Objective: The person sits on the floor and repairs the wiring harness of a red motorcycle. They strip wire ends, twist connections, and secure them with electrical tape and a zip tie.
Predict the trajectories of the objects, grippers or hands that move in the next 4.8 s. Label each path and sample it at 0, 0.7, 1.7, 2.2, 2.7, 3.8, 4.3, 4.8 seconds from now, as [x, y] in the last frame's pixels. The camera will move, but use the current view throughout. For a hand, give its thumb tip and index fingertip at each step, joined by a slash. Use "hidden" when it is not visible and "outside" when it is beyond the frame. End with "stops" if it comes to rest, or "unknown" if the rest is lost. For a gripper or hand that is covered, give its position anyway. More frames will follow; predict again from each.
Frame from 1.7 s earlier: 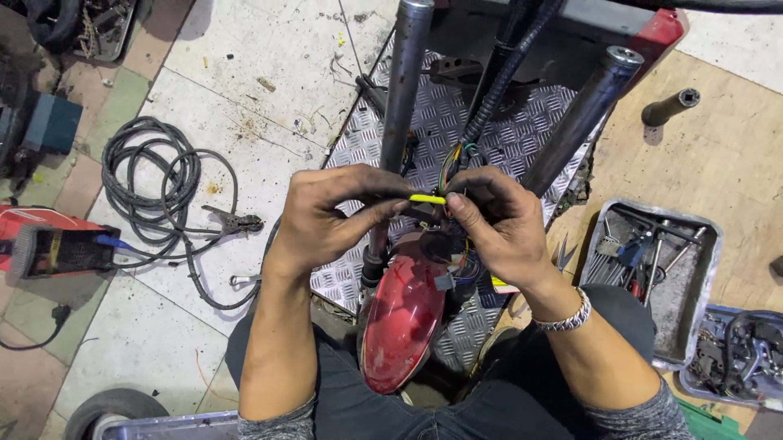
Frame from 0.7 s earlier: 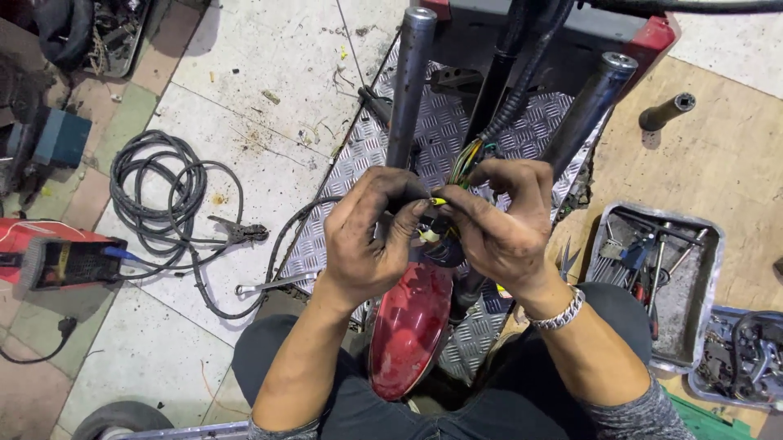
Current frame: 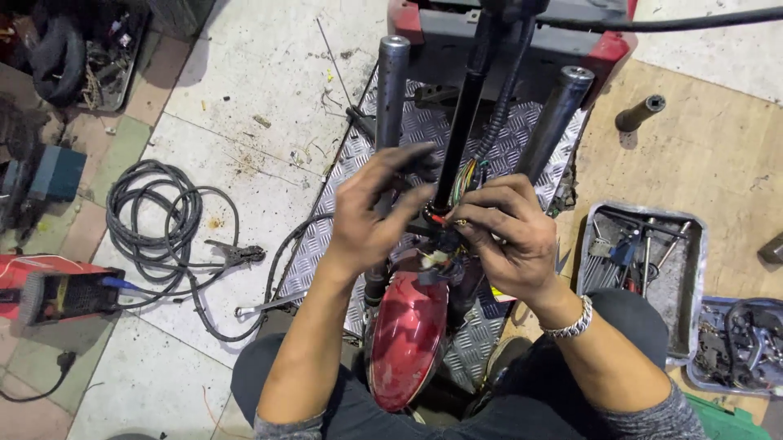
yellow heat-shrink tube: [460, 222] [510, 231] [518, 188] [498, 188] [475, 197] [607, 111] [597, 123] [601, 123]
multicolored wiring harness: [465, 183] [472, 195] [483, 182] [464, 156] [452, 186] [592, 148] [597, 150] [601, 148]
left hand: [434, 189]/[434, 167] [439, 142]/[439, 139] [498, 264]/[489, 233] [467, 208]/[461, 184] [448, 268]/[439, 254] [586, 130]/[595, 115] [599, 131]/[597, 101] [605, 123]/[611, 98]
right hand: [459, 221]/[451, 213] [503, 231]/[489, 238] [515, 191]/[498, 191] [500, 186]/[485, 186] [470, 206]/[457, 203] [616, 110]/[600, 107] [591, 126]/[593, 118] [600, 121]/[603, 116]

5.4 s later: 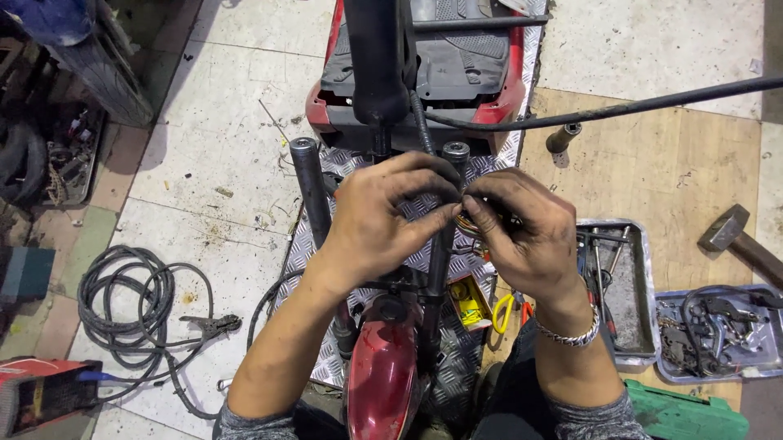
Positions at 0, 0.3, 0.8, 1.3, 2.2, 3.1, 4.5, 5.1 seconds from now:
yellow heat-shrink tube: hidden hidden hidden hidden hidden [462, 214] [454, 230] [416, 235]
multicolored wiring harness: [469, 222] [471, 229] [476, 218] [478, 214] [503, 207] [473, 225] [478, 235] [431, 254]
left hand: [464, 205]/[460, 197] [457, 228]/[455, 227] [471, 215]/[468, 166] [473, 212]/[471, 162] [481, 207]/[501, 183] [465, 225]/[449, 183] [425, 226]/[437, 223] [402, 245]/[410, 234]
right hand: [469, 191]/[465, 191] [467, 192]/[462, 195] [470, 190]/[465, 189] [476, 187]/[475, 185] [490, 184]/[489, 182] [468, 217]/[470, 208] [459, 238]/[467, 227] [427, 232]/[424, 214]

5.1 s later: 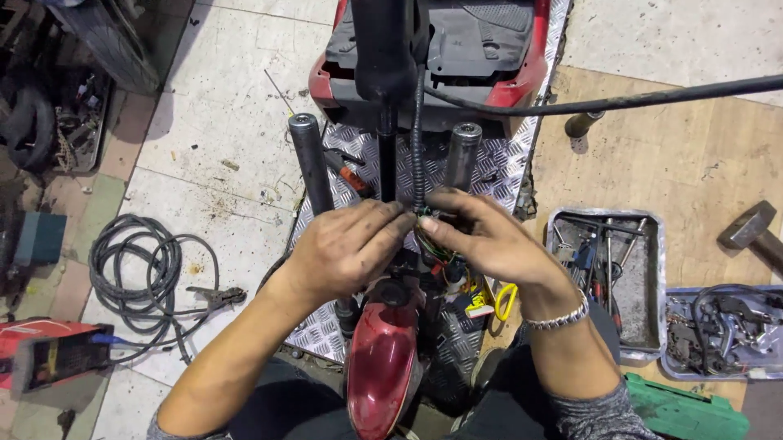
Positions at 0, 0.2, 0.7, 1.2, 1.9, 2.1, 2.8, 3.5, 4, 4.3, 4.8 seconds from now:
yellow heat-shrink tube: [418, 220] [412, 222] [409, 224] hidden hidden hidden hidden [419, 232] [428, 233] stops
multicolored wiring harness: [432, 241] [428, 242] [428, 245] [418, 233] [416, 228] [417, 228] [417, 226] [427, 235] [434, 240] stops
left hand: [402, 230]/[411, 219] [397, 229]/[402, 219] [391, 228]/[398, 219] [396, 217]/[384, 213] [376, 231]/[389, 225] [383, 222]/[388, 212] [378, 227]/[391, 216] [400, 227]/[400, 212] [413, 222]/[417, 215] [425, 224]/[427, 218] [429, 217]/[422, 220]
right hand: [429, 218]/[428, 198] [428, 224]/[421, 210] [415, 225]/[416, 220] [398, 226]/[404, 222] [410, 226]/[417, 222] [405, 227]/[410, 226] [414, 221]/[421, 225] [416, 241]/[429, 197] [423, 242]/[431, 236] [422, 244]/[429, 241] [425, 250]/[426, 244]

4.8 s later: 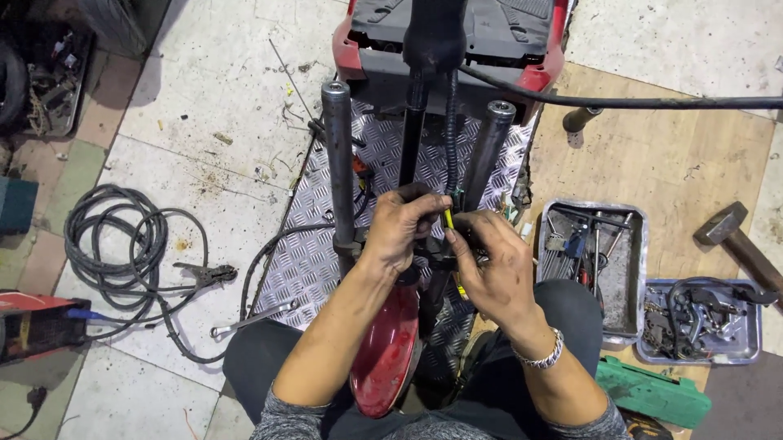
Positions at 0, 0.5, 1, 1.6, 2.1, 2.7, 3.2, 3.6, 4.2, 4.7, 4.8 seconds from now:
yellow heat-shrink tube: [449, 218] [455, 216] [446, 214] [451, 220] [454, 219] [447, 209] [444, 213] [447, 224] [444, 212] [441, 201] [439, 201]
left hand: [451, 198]/[443, 201] [461, 233]/[452, 220] [455, 220]/[444, 216] [451, 219]/[447, 217] [456, 212]/[448, 212] [451, 217]/[439, 212] [450, 224]/[443, 222] [447, 208]/[443, 202] [444, 223]/[438, 222] [438, 206]/[438, 212] [434, 212]/[434, 219]
right hand: [449, 229]/[450, 224] [455, 236]/[466, 220] [444, 239]/[464, 244] [449, 237]/[460, 242] [448, 239]/[462, 245] [440, 239]/[467, 256] [441, 237]/[470, 257] [438, 241]/[469, 258] [444, 241]/[476, 259] [433, 243]/[456, 257] [434, 241]/[451, 250]

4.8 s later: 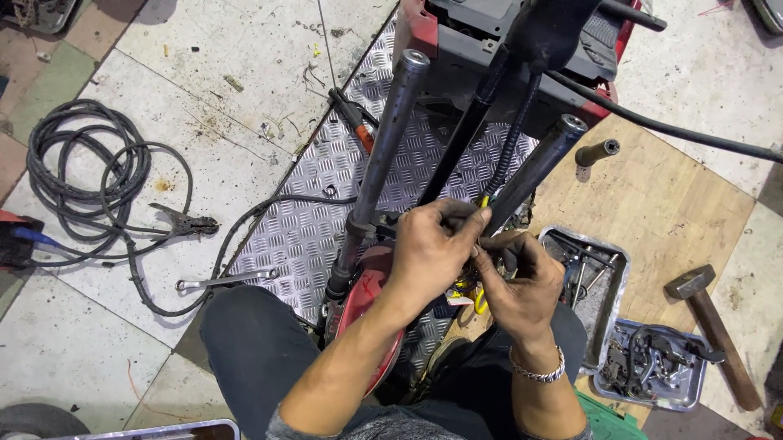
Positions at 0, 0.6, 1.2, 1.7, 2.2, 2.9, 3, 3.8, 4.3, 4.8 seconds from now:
yellow heat-shrink tube: [485, 204] [471, 196] [469, 200] [481, 209] [482, 210] [485, 208] [485, 210] [469, 214] stops
multicolored wiring harness: [483, 232] [463, 242] [461, 247] [475, 243] [482, 245] [476, 239] [476, 238] [463, 251] stops
left hand: [485, 214]/[481, 222] [467, 210]/[464, 213] [471, 206]/[457, 217] [483, 222]/[472, 223] [485, 223]/[472, 221] [484, 218]/[478, 223] [484, 220]/[478, 223] [505, 320]/[507, 314] [466, 348]/[452, 342] [470, 367]/[460, 358]
right hand: [472, 243]/[490, 257] [481, 232]/[495, 235] [487, 160]/[478, 175] [488, 230]/[495, 219] [476, 247]/[469, 244] [474, 246]/[475, 247] [474, 245]/[474, 245] [627, 329]/[629, 318] [530, 354]/[532, 348] [528, 359]/[529, 353]

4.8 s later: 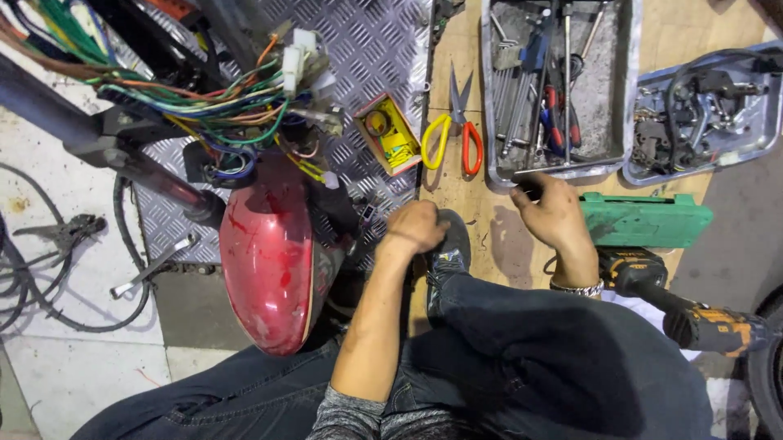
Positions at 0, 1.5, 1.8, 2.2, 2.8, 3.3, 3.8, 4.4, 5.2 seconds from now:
multicolored wiring harness: [153, 88] [153, 88] [153, 88] [111, 75] [50, 66] [44, 51] [27, 39] [55, 32] [90, 46]
small lighter: hidden [427, 225] outside outside outside outside outside outside hidden
left hand: [446, 233]/[435, 227] [420, 248]/[410, 203] outside [50, 75]/[22, 52] outside [17, 89]/outside [16, 86]/outside [45, 86]/[9, 78] [66, 142]/[38, 76]
right hand: [513, 191]/[516, 181] [417, 252]/[378, 193] outside outside outside outside outside outside outside

